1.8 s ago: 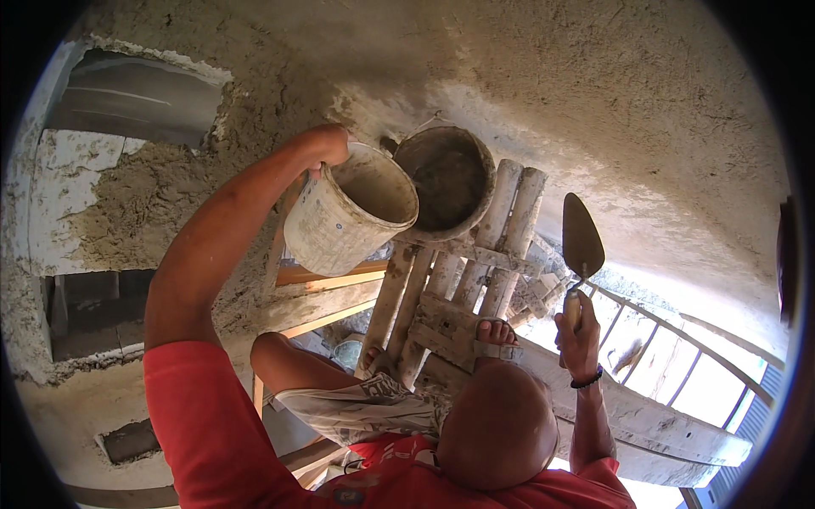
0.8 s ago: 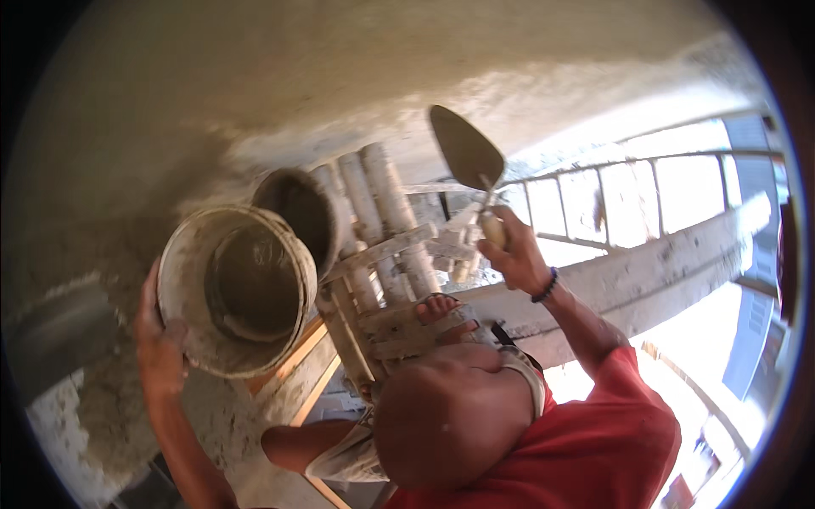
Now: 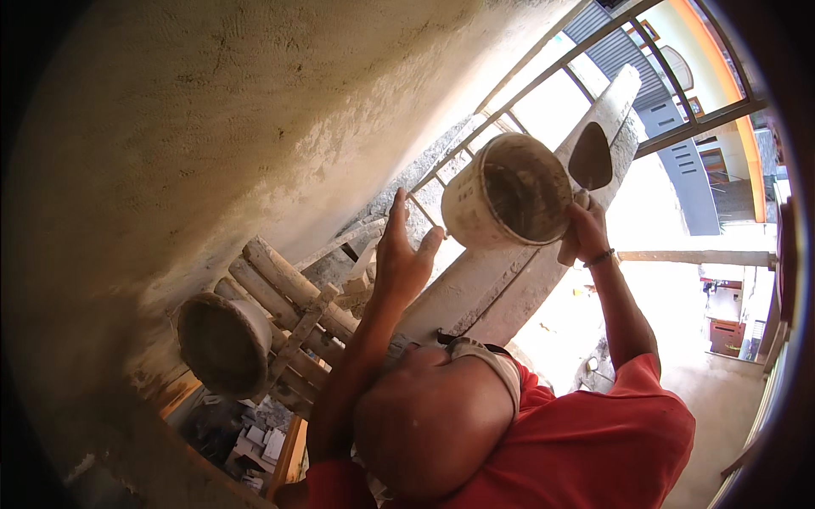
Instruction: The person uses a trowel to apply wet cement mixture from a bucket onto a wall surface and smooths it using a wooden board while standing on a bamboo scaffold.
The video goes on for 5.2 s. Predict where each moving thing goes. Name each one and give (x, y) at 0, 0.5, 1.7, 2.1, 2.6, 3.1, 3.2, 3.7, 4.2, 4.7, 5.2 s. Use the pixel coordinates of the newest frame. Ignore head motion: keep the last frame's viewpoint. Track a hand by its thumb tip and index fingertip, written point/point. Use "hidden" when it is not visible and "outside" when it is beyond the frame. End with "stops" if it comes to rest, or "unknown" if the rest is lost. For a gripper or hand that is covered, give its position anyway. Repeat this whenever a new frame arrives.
white plastic bucket: (507, 193) (587, 189) hidden hidden hidden hidden hidden hidden hidden hidden hidden
dark mortar bucket: (224, 344) (224, 344) (230, 343) (232, 346) (233, 337) (236, 335) (236, 330) (234, 339) (236, 334) (237, 342) (231, 346)
wooden-handled trowel: (588, 172) (645, 227) (194, 316) (208, 342) (233, 353) (217, 336) (206, 322) (249, 340) (229, 321) (238, 324) (265, 329)
left hand: (429, 233)/(396, 195) (356, 291)/(349, 281) (195, 364)/(195, 355) (188, 360)/(189, 347) (208, 358)/(206, 350) (218, 356)/(207, 347) (219, 351)/(208, 343) (222, 360)/(213, 354) (228, 357)/(214, 352) (231, 359)/(222, 359) (230, 364)/(220, 360)
right hand: (567, 206)/(567, 201) (608, 228)/(612, 221) (207, 290)/(205, 282) (208, 335)/(208, 328) (238, 329)/(237, 322) (220, 305)/(213, 296) (211, 295)/(207, 288) (254, 316)/(252, 311) (214, 314)/(214, 306) (238, 317)/(229, 311) (267, 331)/(278, 325)

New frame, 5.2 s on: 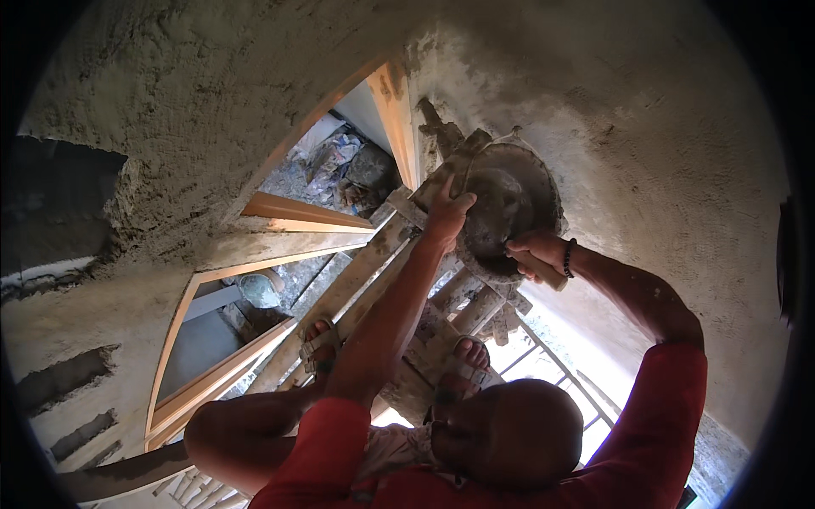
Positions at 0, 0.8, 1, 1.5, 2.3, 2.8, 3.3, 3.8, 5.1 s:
wooden-handled trowel: (507, 244) (506, 211) (488, 229) (512, 192) (505, 214) (501, 193) (499, 233) (521, 186) (477, 208)
left hand: (476, 196)/(466, 175) (472, 195)/(463, 171) (460, 195)/(444, 173) (471, 192)/(457, 168) (464, 191)/(452, 168) (466, 197)/(464, 172) (471, 199)/(465, 172) (458, 199)/(448, 173) (464, 199)/(464, 174)
right hand: (507, 247)/(511, 260) (533, 229)/(531, 222) (525, 252)/(527, 248) (552, 211)/(553, 205) (541, 226)/(543, 223) (520, 205)/(518, 197) (499, 238)/(505, 249) (547, 213)/(548, 213) (512, 230)/(510, 227)

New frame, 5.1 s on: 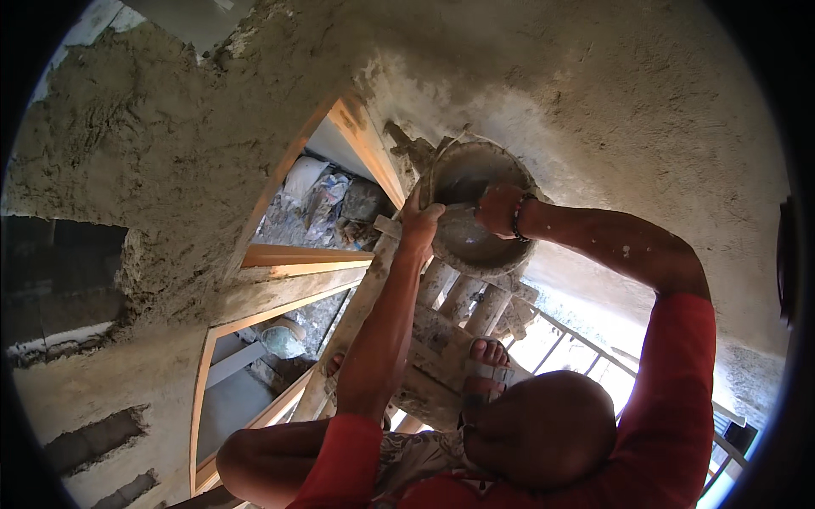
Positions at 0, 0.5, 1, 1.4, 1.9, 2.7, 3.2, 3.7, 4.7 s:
wooden-handled trowel: (458, 211) (477, 167) (476, 209) (496, 191) (482, 180) (468, 173) (482, 209) (474, 216) (480, 239)
right hand: (497, 223)/(494, 220) (505, 178)/(506, 173) (502, 243)/(505, 234) (519, 202)/(519, 199) (521, 198)/(524, 193) (486, 191)/(489, 190) (493, 227)/(499, 222) (508, 227)/(509, 223) (488, 241)/(490, 258)

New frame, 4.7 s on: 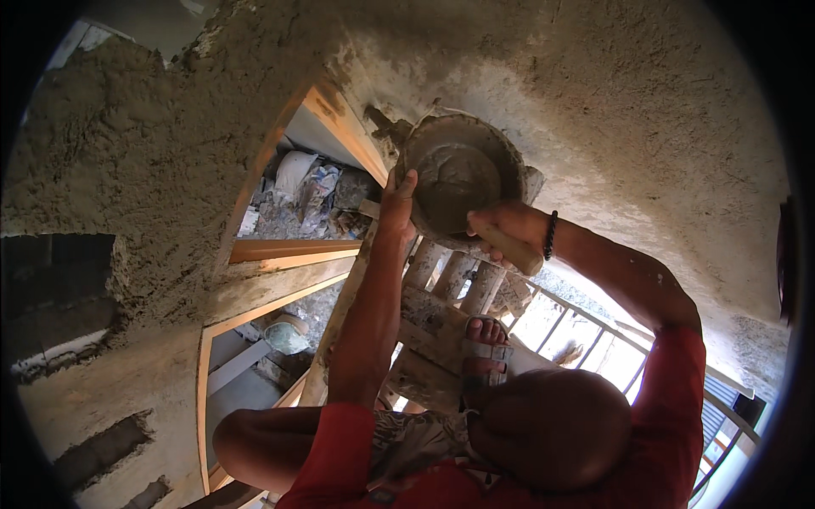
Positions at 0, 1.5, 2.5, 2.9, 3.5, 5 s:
dark mortar bucket: (460, 182) (456, 181) (466, 179) (461, 179) (449, 174) (442, 173)
wooden-handled trowel: (463, 214) (461, 170) (472, 255) (474, 165) (548, 207) (554, 142)
left hand: (415, 171)/(412, 159) (401, 168)/(405, 156) (417, 168)/(415, 158) (392, 173)/(421, 165) (390, 165)/(390, 157) (435, 206)/(432, 187)
right hand: (472, 216)/(476, 233) (479, 205)/(477, 188) (486, 294)/(476, 298) (478, 214)/(474, 213) (565, 228)/(550, 231) (566, 190)/(558, 183)

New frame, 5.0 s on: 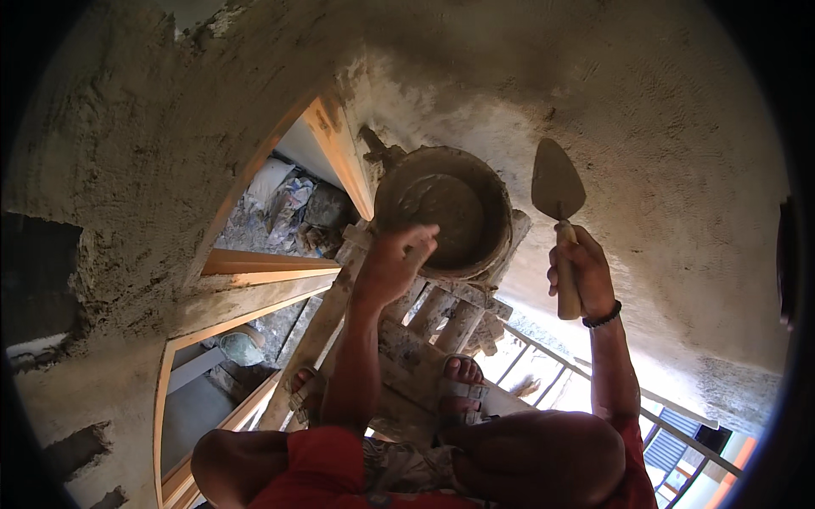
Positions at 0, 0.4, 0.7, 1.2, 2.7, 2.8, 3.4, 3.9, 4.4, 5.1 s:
dark mortar bucket: (443, 211) (440, 211) (443, 213) (443, 215) (455, 220) (458, 220) (461, 221) (451, 222) (463, 221) (448, 221)
wooden-handled trowel: (559, 195) (522, 169) (500, 157) (483, 169) (471, 199) (498, 188) (465, 209) (458, 187) (459, 240) (463, 198)
left hand: (432, 244)/(430, 224) (382, 233)/(370, 216) (391, 231)/(383, 216) (394, 234)/(382, 217) (403, 229)/(397, 211) (406, 231)/(397, 210) (408, 232)/(397, 209) (410, 219)/(402, 210) (430, 220)/(416, 193) (410, 225)/(406, 219)
right hand: (565, 243)/(556, 235) (518, 214)/(519, 207) (528, 205)/(529, 190) (530, 199)/(524, 182) (520, 225)/(518, 211) (534, 223)/(535, 209) (491, 242)/(489, 236) (501, 210)/(505, 198) (496, 245)/(496, 240) (497, 230)/(498, 226)

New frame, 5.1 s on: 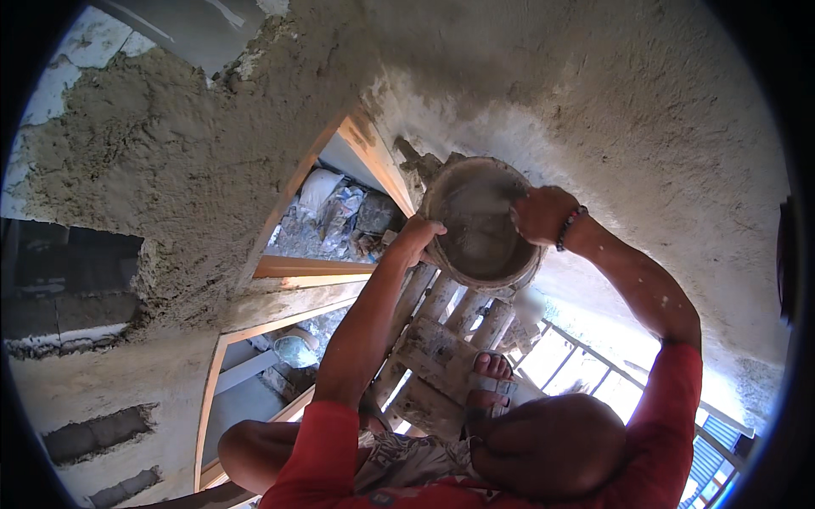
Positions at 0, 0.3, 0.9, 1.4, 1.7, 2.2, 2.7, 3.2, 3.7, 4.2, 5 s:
dark mortar bucket: (480, 223) (484, 222) (469, 214) (476, 212) (469, 213) (470, 213) (482, 222) (488, 226) (466, 206) (431, 268) hidden
wooden-handled trowel: (490, 200) (490, 232) (476, 205) (549, 143) (509, 178) (469, 200) (501, 239) (505, 243) (504, 216) (536, 299) hidden
left hand: (444, 228)/(443, 222) (446, 218)/(425, 195) (439, 257)/(434, 216) (454, 246)/(450, 237) (416, 183)/(400, 171) (436, 208)/(436, 211) (458, 219)/(457, 200) (461, 225)/(456, 213) (451, 241)/(447, 225) (393, 355)/(395, 322) unknown
right hand: (523, 229)/(526, 225) (526, 247)/(528, 241) (512, 223)/(516, 219) (588, 190)/(592, 180) (559, 204)/(557, 195) (489, 229)/(490, 229) (530, 240)/(535, 234) (527, 251)/(532, 239) (525, 246)/(533, 240) (573, 298)/(582, 292) unknown

